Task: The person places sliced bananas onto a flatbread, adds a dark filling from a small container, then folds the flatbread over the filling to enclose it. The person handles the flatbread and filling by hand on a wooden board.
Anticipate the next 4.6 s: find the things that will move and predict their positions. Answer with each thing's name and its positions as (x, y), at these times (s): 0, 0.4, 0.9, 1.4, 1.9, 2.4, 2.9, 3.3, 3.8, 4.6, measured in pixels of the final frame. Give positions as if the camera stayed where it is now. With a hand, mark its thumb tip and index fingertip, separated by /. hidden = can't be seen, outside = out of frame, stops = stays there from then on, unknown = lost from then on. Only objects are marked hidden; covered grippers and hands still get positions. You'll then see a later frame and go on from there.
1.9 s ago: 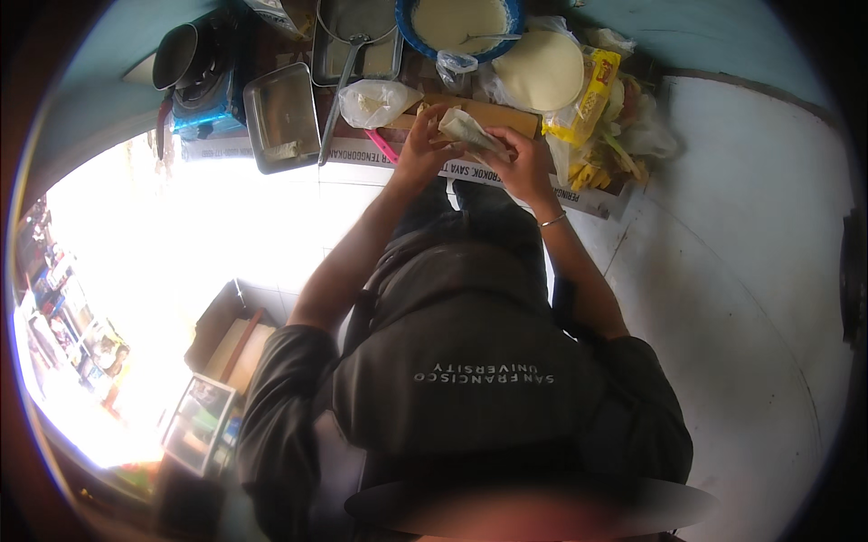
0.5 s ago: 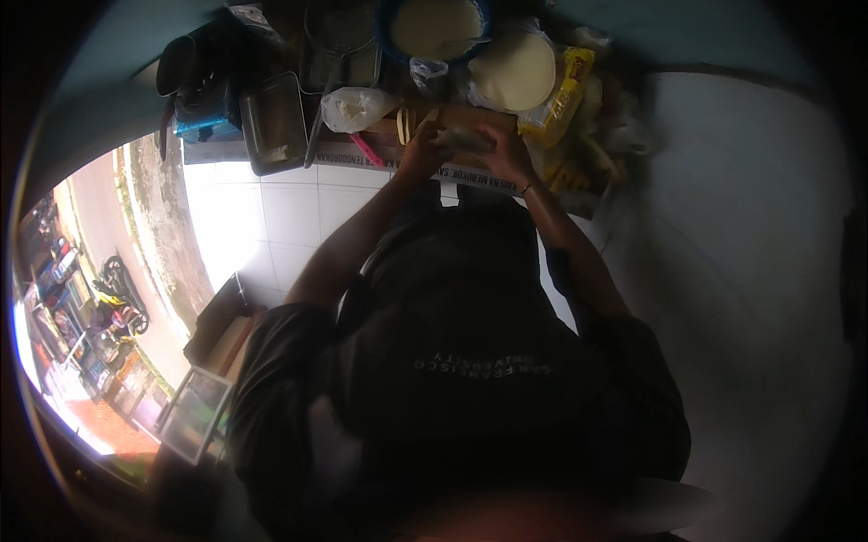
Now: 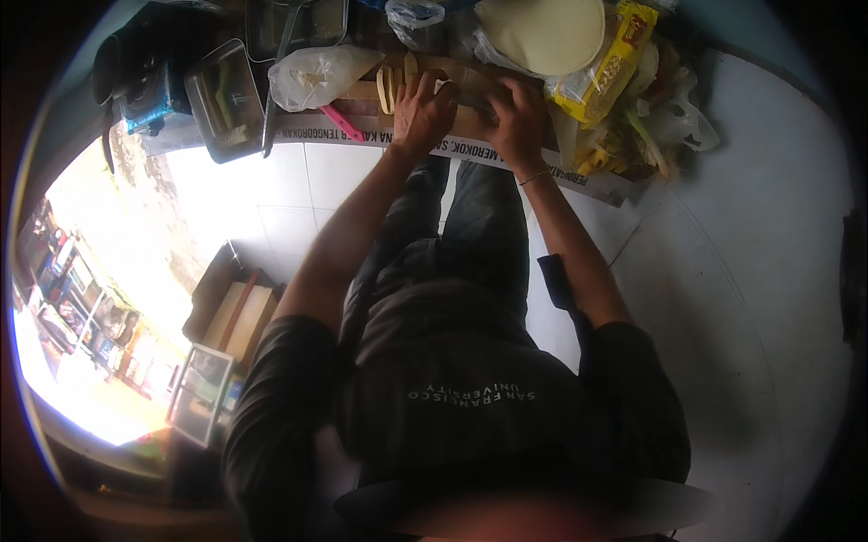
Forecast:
left hand: (452, 101)/(458, 89) (450, 124)/(453, 114) (457, 106)/(464, 91) (444, 135)/(455, 127) (449, 128)/(458, 118) (433, 117)/(433, 107) (436, 112)/(436, 112) (471, 90)/(472, 82) (463, 120)/(456, 99) (450, 129)/(468, 117)
right hand: (482, 111)/(484, 92) (472, 129)/(480, 116) (479, 112)/(489, 94) (482, 139)/(483, 133) (480, 132)/(484, 121) (477, 136)/(493, 115) (486, 139)/(499, 119) (483, 140)/(498, 120) (470, 140)/(492, 117) (479, 136)/(472, 119)

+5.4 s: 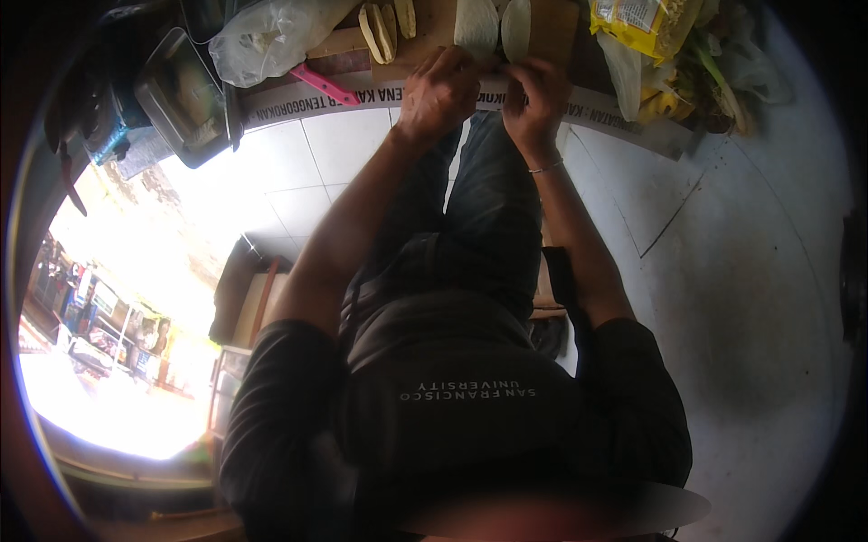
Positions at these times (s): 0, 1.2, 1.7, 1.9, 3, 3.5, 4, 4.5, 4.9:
left hand: (470, 77)/(492, 58) (460, 94)/(458, 76) (455, 87)/(453, 62) (456, 86)/(453, 61) (473, 92)/(500, 64) (475, 90)/(485, 55) (470, 80)/(484, 64) (470, 76)/(486, 59) (469, 74)/(490, 56)
right hand: (514, 79)/(502, 69) (520, 81)/(547, 59) (534, 76)/(543, 62) (534, 78)/(533, 69) (538, 81)/(545, 63) (508, 92)/(511, 65) (505, 77)/(509, 73) (503, 78)/(504, 72) (503, 80)/(500, 70)

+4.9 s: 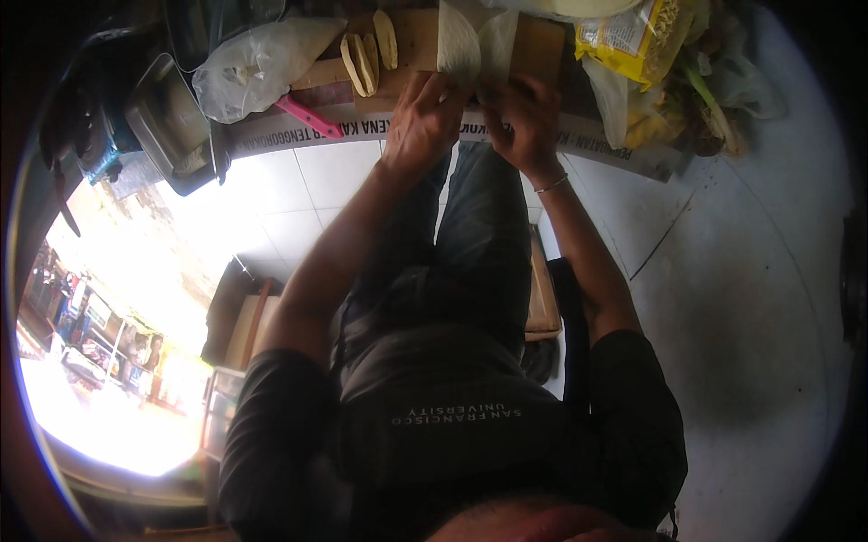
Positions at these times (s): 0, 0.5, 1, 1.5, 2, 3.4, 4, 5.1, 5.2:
pale thin flatbread with dark filling: (476, 47) (480, 47) (479, 48) (480, 49) (477, 50) (471, 56) (479, 70) (470, 58) (471, 59)
left hand: (453, 103)/(474, 85) (466, 110)/(473, 92) (450, 96)/(475, 84) (455, 92)/(476, 80) (444, 78)/(467, 56) (440, 64)/(447, 24) (487, 69)/(511, 42) (432, 126)/(457, 102) (433, 128)/(457, 103)
right hand: (487, 108)/(485, 98) (486, 108)/(486, 101) (499, 111)/(487, 97) (493, 102)/(484, 85) (492, 106)/(474, 80) stops

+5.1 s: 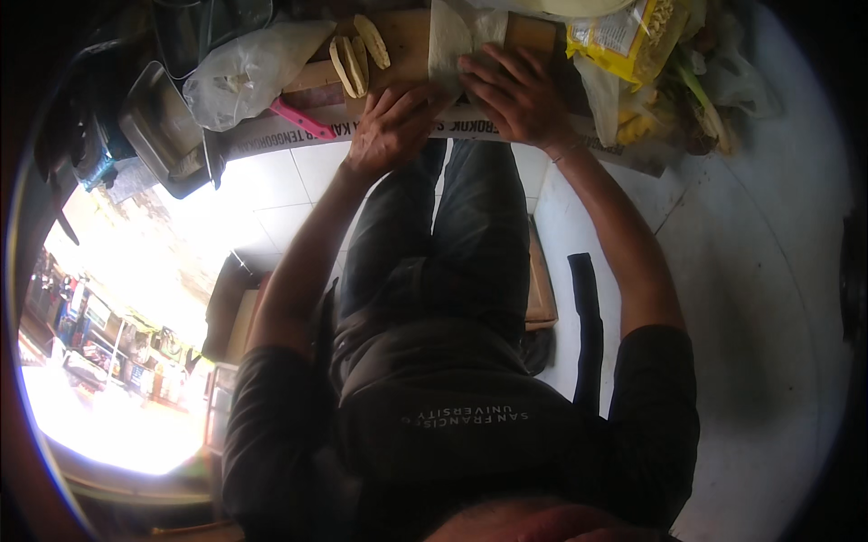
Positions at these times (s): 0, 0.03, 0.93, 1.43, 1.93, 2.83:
left hand: (424, 120)/(447, 96) (425, 122)/(448, 98) (431, 103)/(446, 92) (439, 102)/(456, 84) (449, 94)/(461, 79) (449, 91)/(463, 76)
right hand: (476, 102)/(464, 77) (476, 103)/(463, 77) (487, 111)/(463, 73) (486, 98)/(463, 75) (482, 97)/(476, 79) (486, 90)/(489, 67)

